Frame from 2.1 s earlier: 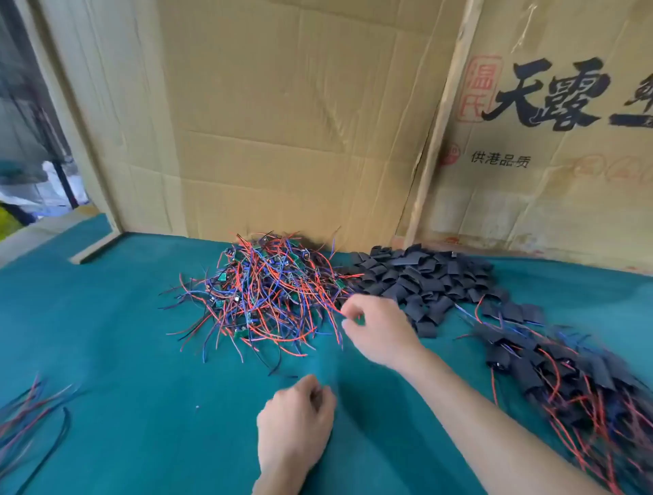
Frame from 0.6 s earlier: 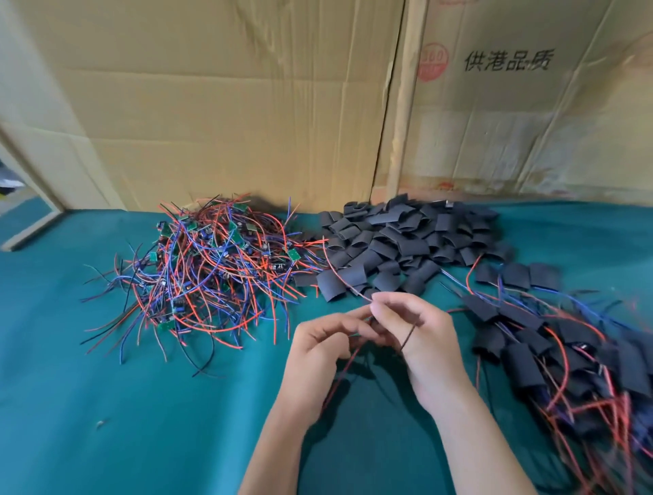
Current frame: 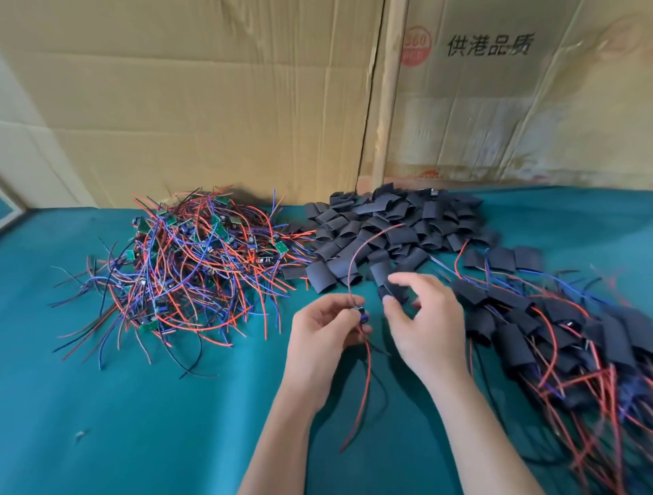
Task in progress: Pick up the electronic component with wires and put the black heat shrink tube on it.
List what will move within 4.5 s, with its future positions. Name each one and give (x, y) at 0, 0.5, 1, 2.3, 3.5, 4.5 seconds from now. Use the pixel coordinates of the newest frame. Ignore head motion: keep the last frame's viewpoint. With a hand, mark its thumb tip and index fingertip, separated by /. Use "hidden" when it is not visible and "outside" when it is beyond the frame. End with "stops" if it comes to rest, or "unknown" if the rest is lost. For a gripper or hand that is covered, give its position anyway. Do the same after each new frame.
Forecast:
small circuit board with wires: (362, 318) (359, 327) (357, 342) (357, 349) (374, 328) (375, 312)
black heat shrink tube: (393, 292) (409, 286) (371, 287) (444, 263) (394, 294) (384, 302)
left hand: (356, 316)/(367, 305) (343, 303)/(355, 303) (347, 294)/(354, 307) (345, 299)/(354, 306) (380, 332)/(377, 307) (370, 321)/(370, 301)
right hand: (387, 300)/(385, 280) (408, 288)/(412, 266) (380, 286)/(379, 279) (457, 260)/(453, 248) (382, 299)/(399, 280) (377, 301)/(395, 290)

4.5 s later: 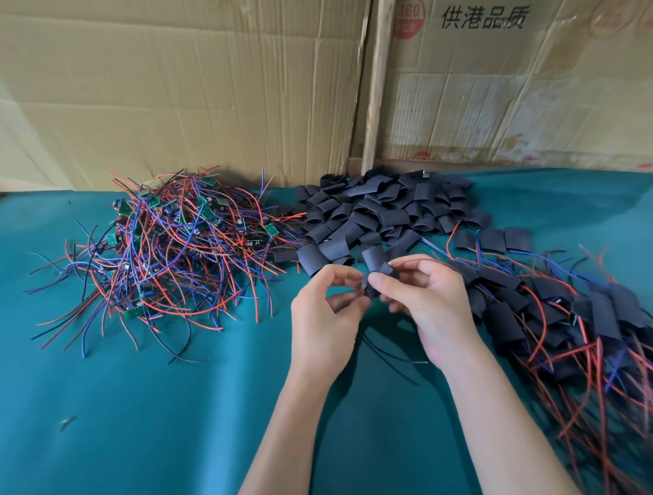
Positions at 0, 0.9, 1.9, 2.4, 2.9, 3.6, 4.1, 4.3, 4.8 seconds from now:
small circuit board with wires: (369, 292) (489, 345) (489, 345) hidden hidden hidden hidden hidden hidden
black heat shrink tube: (377, 282) (489, 345) (489, 345) hidden hidden hidden hidden hidden hidden
small circuit board with wires: (270, 230) (270, 230) (307, 260) (377, 248) (328, 278) (358, 304) (345, 326) (351, 333) (355, 340)
black heat shrink tube: (373, 284) (373, 284) (377, 293) (396, 284) (383, 301) (387, 288) (385, 290) (398, 277) (435, 250)
left hand: (363, 302)/(363, 282) (336, 291)/(349, 286) (361, 299)/(357, 288) (328, 280)/(333, 304) (334, 268)/(334, 267) (373, 292)/(374, 304) (348, 285)/(354, 285) (345, 297)/(358, 284) (350, 304)/(363, 293)
right hand: (370, 281)/(389, 270) (504, 289)/(525, 287) (368, 286)/(356, 289) (387, 266)/(376, 278) (361, 289)/(347, 292) (377, 284)/(364, 276) (381, 284)/(358, 265) (392, 278)/(377, 256) (439, 240)/(446, 239)

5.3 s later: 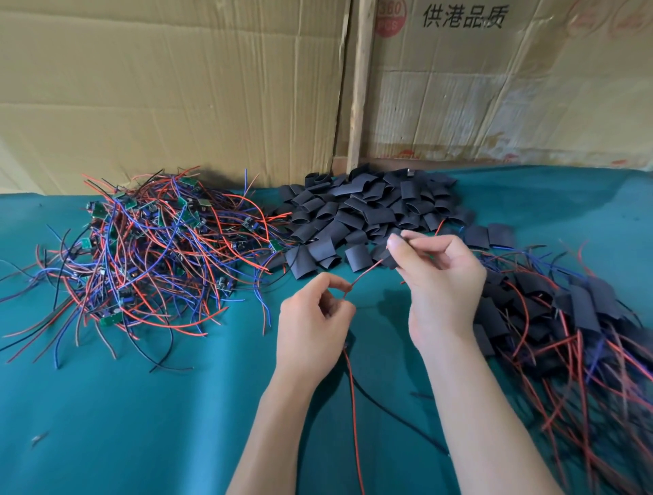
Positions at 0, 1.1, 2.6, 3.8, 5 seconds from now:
small circuit board with wires: (344, 342) (348, 295) hidden hidden hidden
black heat shrink tube: (395, 252) (360, 278) hidden hidden hidden
small circuit board with wires: hidden (225, 285) (220, 286) (330, 271) (310, 294)
black heat shrink tube: (358, 257) (358, 257) (358, 257) hidden (321, 271)
left hand: (341, 306)/(352, 295) (356, 294)/(353, 291) (261, 306)/(267, 282) (339, 272)/(349, 273) (310, 272)/(332, 273)
right hand: (393, 244)/(413, 249) (354, 263)/(368, 255) (343, 250)/(334, 231) (336, 265)/(334, 262) (317, 289)/(328, 286)

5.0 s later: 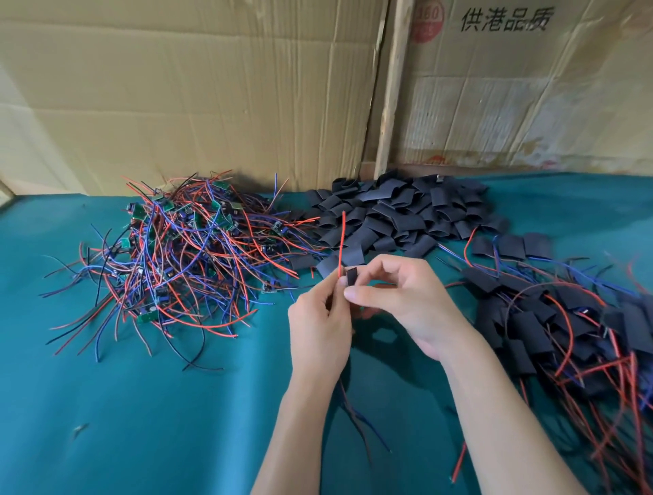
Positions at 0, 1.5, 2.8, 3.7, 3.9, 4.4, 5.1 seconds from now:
small circuit board with wires: (342, 301) (348, 309) (353, 297) (392, 295) (485, 307) hidden hidden
black heat shrink tube: (352, 278) (434, 229) (360, 281) (394, 293) (487, 304) hidden hidden
small circuit board with wires: (268, 287) (268, 287) (268, 287) (269, 289) (269, 290) (292, 292) (369, 263)
left hand: (341, 278)/(363, 280) (357, 284)/(366, 275) (351, 307)/(339, 247) (310, 298)/(313, 269) (276, 309)/(269, 282) (297, 293)/(301, 276) (288, 276)/(277, 281)
right hand: (348, 296)/(359, 294) (434, 243)/(445, 215) (358, 289)/(361, 266) (389, 287)/(375, 266) (482, 292)/(466, 274) (417, 270)/(406, 251) (356, 271)/(356, 274)

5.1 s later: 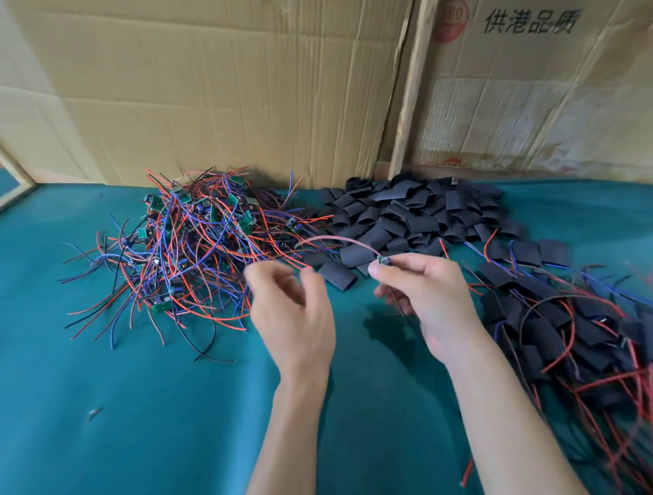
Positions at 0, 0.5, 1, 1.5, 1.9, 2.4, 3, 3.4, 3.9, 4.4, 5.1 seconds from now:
small circuit board with wires: (384, 261) (289, 281) (299, 295) (320, 295) (334, 295) (344, 298) (354, 305) (352, 305) (367, 299) (369, 294) (379, 295)
black heat shrink tube: (338, 275) (334, 269) (338, 277) (352, 285) (379, 274) (366, 275) (482, 240) (429, 256) (385, 277) (389, 272) (383, 285)
left hand: (303, 272)/(292, 276) (289, 275)/(296, 272) (305, 270)/(312, 283) (329, 284)/(339, 281) (350, 281)/(357, 284) (355, 281)/(363, 280) (376, 298)/(387, 297) (372, 292)/(382, 290) (353, 309)/(365, 261) (364, 288)/(366, 288) (380, 300)/(366, 305)
right hand: (370, 269)/(370, 272) (333, 300)/(323, 272) (356, 280)/(352, 280) (336, 287)/(346, 289) (379, 280)/(394, 268) (363, 284)/(375, 267) (492, 232)/(507, 240) (425, 248)/(439, 243) (370, 276)/(395, 254) (383, 262)/(397, 256) (371, 281)/(370, 278)

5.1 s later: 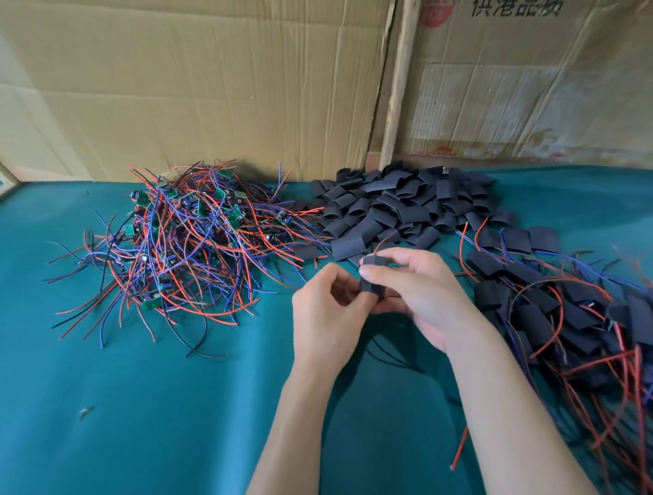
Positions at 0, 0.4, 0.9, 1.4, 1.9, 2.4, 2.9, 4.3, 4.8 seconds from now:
small circuit board with wires: (369, 286) (475, 254) hidden hidden hidden hidden hidden hidden hidden
black heat shrink tube: (373, 276) (474, 251) hidden hidden hidden hidden hidden hidden hidden
small circuit board with wires: hidden hidden (368, 261) (367, 252) (350, 290) (355, 301) (348, 306) (346, 306) (350, 309)
black heat shrink tube: hidden (420, 257) hidden hidden hidden (400, 275) (384, 284) (368, 276) (430, 230)
left hand: (371, 291)/(357, 296) (289, 282)/(271, 257) (391, 289)/(393, 297) (359, 257)/(381, 267) (349, 272)/(359, 261) (354, 270)/(361, 283) (349, 289)/(354, 280) (344, 272)/(357, 268) (351, 278)/(358, 268)
right hand: (362, 272)/(361, 269) (458, 256)/(458, 259) (366, 249)/(353, 253) (389, 262)/(372, 250) (378, 271)/(371, 249) (394, 280)/(387, 279) (378, 290)/(385, 277) (368, 287)/(376, 274) (425, 234)/(446, 230)

